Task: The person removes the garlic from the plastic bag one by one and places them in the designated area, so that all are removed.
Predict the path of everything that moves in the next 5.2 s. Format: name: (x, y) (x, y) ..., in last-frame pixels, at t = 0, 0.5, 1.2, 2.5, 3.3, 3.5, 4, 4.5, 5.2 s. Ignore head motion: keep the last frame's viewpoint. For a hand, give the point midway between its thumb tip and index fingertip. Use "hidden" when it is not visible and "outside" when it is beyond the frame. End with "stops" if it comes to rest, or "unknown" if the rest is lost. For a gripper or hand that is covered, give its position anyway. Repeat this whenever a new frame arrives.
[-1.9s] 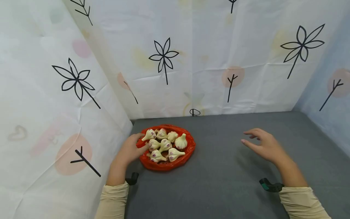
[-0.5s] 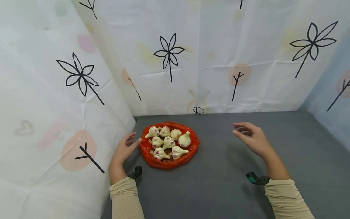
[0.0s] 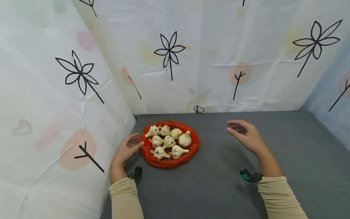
white garlic bulb: (185, 140) (185, 140) (185, 140) (184, 140) (185, 141) (185, 141) (186, 138) (198, 128) (231, 123)
right hand: (228, 127) (225, 126) (207, 129) (186, 135) (185, 139) (186, 139) (188, 136) (201, 126) (236, 121)

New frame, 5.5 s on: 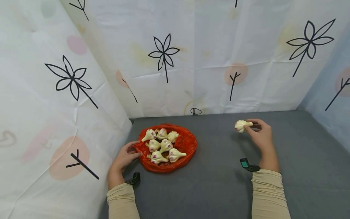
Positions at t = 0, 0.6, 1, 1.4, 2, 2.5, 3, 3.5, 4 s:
white garlic bulb: (241, 126) (250, 132) (250, 133) (252, 133) (255, 135) (260, 139) stops
right hand: (246, 124) (254, 129) (254, 131) (257, 131) (258, 128) (259, 129) (253, 127) (222, 124) (195, 134)

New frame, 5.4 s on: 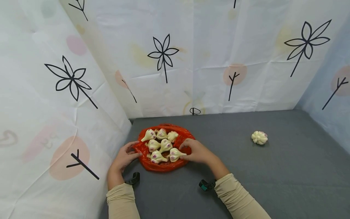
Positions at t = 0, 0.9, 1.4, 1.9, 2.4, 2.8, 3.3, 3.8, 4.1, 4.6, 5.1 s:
purple-streaked garlic bulb: (176, 155) (176, 154) (175, 154) (175, 152) (184, 142) (197, 133) (214, 130) (225, 131) (226, 133) (227, 134) (229, 135)
right hand: (179, 154) (180, 156) (180, 153) (179, 150) (188, 141) (203, 132) (220, 128) (231, 129) stops

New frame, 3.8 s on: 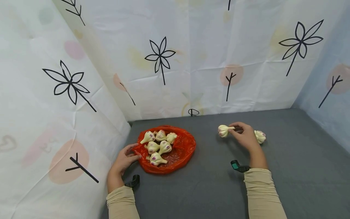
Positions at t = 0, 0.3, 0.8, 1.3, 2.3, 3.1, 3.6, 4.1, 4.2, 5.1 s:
purple-streaked garlic bulb: (224, 131) (224, 133) (225, 134) (227, 135) (231, 137) stops
right hand: (229, 129) (229, 130) (231, 131) (231, 131) (229, 129) (206, 132) (193, 136) (181, 144) (178, 145) (156, 159)

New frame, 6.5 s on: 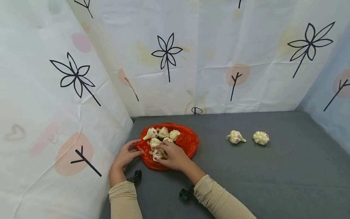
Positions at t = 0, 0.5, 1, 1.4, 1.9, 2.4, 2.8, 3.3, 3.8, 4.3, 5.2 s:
purple-streaked garlic bulb: (158, 155) (161, 148) (182, 135) (197, 130) (205, 133) (206, 135) stops
right hand: (154, 155) (158, 148) (180, 135) (198, 130) (205, 132) (205, 135) (205, 135) (206, 135) (205, 134) (202, 133) (175, 142)

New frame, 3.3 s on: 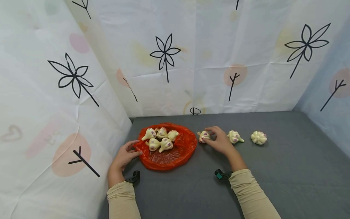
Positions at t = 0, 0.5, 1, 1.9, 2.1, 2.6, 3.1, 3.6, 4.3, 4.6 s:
right hand: (204, 135) (204, 134) (200, 133) (174, 142) (167, 146) (163, 146) (163, 146) (163, 146) (163, 145) (166, 145)

